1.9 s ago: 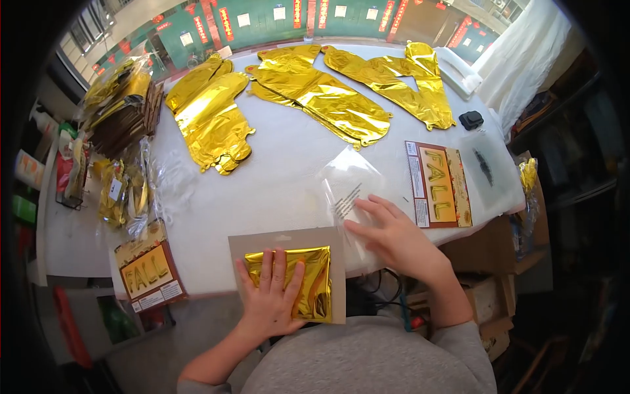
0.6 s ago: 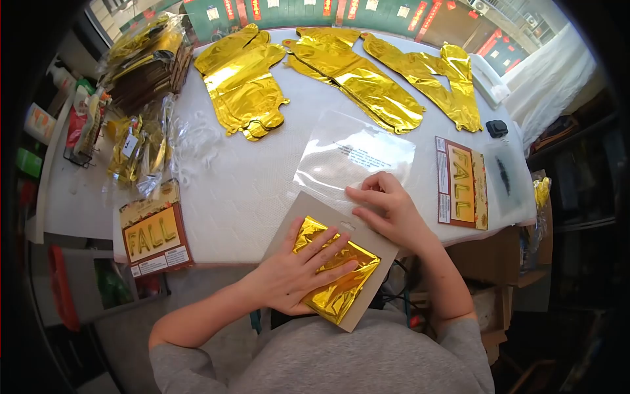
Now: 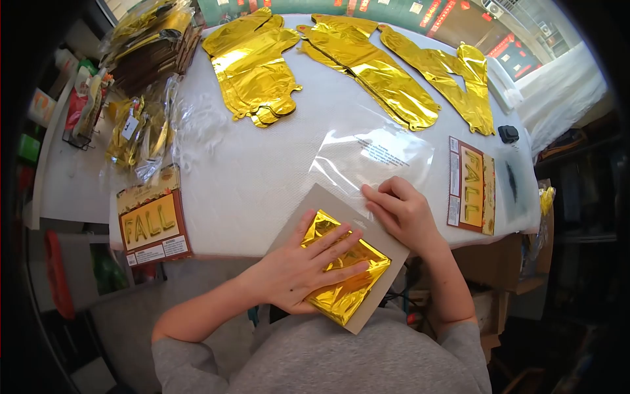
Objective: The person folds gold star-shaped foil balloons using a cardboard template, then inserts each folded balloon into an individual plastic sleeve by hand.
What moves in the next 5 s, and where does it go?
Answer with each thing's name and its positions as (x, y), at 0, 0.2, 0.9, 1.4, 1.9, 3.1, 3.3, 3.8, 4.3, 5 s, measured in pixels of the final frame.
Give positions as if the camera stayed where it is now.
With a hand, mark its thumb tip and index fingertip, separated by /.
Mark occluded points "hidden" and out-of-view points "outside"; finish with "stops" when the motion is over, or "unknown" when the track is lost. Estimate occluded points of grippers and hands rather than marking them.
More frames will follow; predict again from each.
folded gold foil balloon on cardboard card: (340, 261) (341, 261) (344, 256) (345, 256) (346, 251) (343, 244) (343, 243) (345, 240) (351, 235) (359, 220)
clear plastic sleeve with warning text: (372, 163) (373, 163) (378, 173) (382, 181) (389, 186) (390, 185) (389, 185) (381, 185) (383, 189) (392, 186)
left hand: (328, 303)/(368, 264) (327, 304)/(369, 266) (335, 302)/(375, 261) (341, 301)/(374, 260) (341, 295)/(375, 255) (330, 274)/(364, 250) (330, 273)/(364, 251) (335, 268)/(363, 251) (334, 269)/(367, 248) (339, 282)/(355, 277)
right hand: (371, 206)/(365, 189) (374, 204)/(366, 189) (392, 222)/(377, 205) (407, 239)/(397, 223) (397, 245)/(393, 233) (345, 191)/(343, 169) (354, 200)/(348, 182) (363, 226)/(364, 217) (370, 236)/(371, 228) (363, 228)/(346, 192)

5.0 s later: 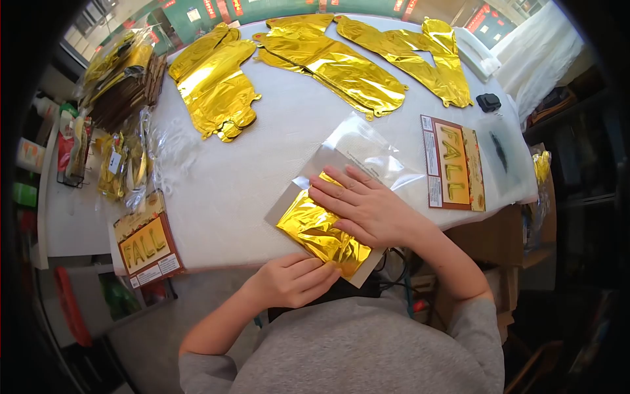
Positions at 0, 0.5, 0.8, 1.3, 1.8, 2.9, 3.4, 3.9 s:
folded gold foil balloon on cardboard card: (330, 217) (351, 196) (364, 179) (364, 174) (363, 172) (356, 178) (332, 190) (331, 187)
clear plastic sleeve with warning text: (358, 177) (360, 180) (364, 178) (364, 174) (363, 172) (357, 175) (333, 187) (331, 185)
left hand: (320, 280)/(335, 273) (340, 261)/(354, 251) (351, 253)/(356, 240) (346, 262)/(344, 225) (342, 266)/(342, 230) (343, 268)/(358, 240) (340, 274)/(356, 254) (291, 246)/(278, 231)
right hand: (335, 224)/(312, 190) (338, 222)/(311, 192) (352, 215)/(331, 178) (344, 212)/(337, 189) (344, 209)/(338, 188) (374, 240)/(379, 228) (372, 235)/(372, 221) (329, 235)/(332, 226)

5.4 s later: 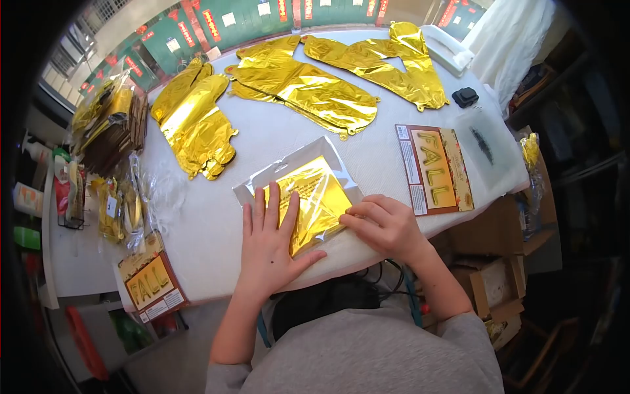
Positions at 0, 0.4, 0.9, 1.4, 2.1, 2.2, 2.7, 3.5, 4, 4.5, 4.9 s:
bunch of clear plastic straws: hidden hidden hidden hidden hidden hidden hidden hidden hidden (516, 277) (450, 173)
left hand: (320, 251)/(294, 192) (321, 251)/(289, 191) (318, 243)/(287, 187) (316, 243)/(289, 189) (318, 241)/(297, 189) (314, 238)/(298, 190) (312, 237)/(298, 190) (316, 245)/(289, 189) unknown
right hand: (358, 228)/(349, 217) (348, 231)/(351, 228) (292, 224)/(290, 181) (382, 239)/(384, 223) (402, 331)/(398, 333) (396, 331)/(393, 333) (497, 285)/(509, 282) (502, 266)/(502, 260) (506, 277)/(508, 273) (518, 277)/(518, 273) (439, 180)/(429, 161)

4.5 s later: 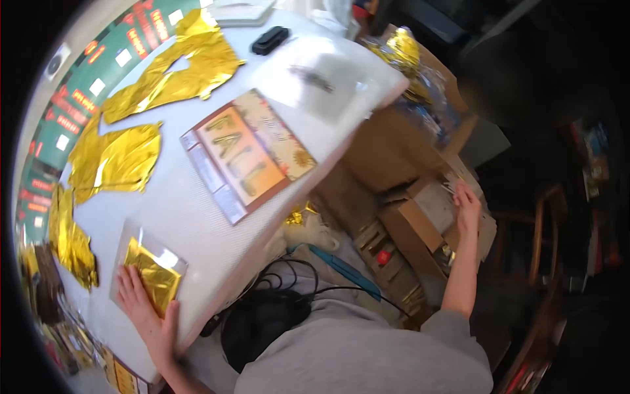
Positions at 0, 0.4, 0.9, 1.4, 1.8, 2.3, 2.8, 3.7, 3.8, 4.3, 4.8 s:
bunch of clear plastic straws: (455, 187) (184, 182) (107, 222) (104, 229) stops
single clear plastic straw: hidden hidden hidden (116, 249) (129, 270) (157, 246) (142, 201) (183, 292) (179, 294) hidden hidden
left hand: (176, 298)/(130, 266) (183, 303)/(131, 269) (159, 318)/(132, 281) (147, 323)/(136, 296) (137, 315)/(132, 304) (143, 312)/(137, 301) (175, 316)/(154, 299) (173, 313)/(156, 300) stops
right hand: (457, 187)/(456, 181) (169, 207)/(163, 186) (107, 234)/(93, 228) (119, 241)/(107, 245) (134, 250)/(129, 250) (161, 238)/(156, 227) (146, 198)/(147, 194) (197, 279)/(194, 276) (193, 280)/(188, 275) (202, 272)/(198, 270) (203, 276)/(191, 273)

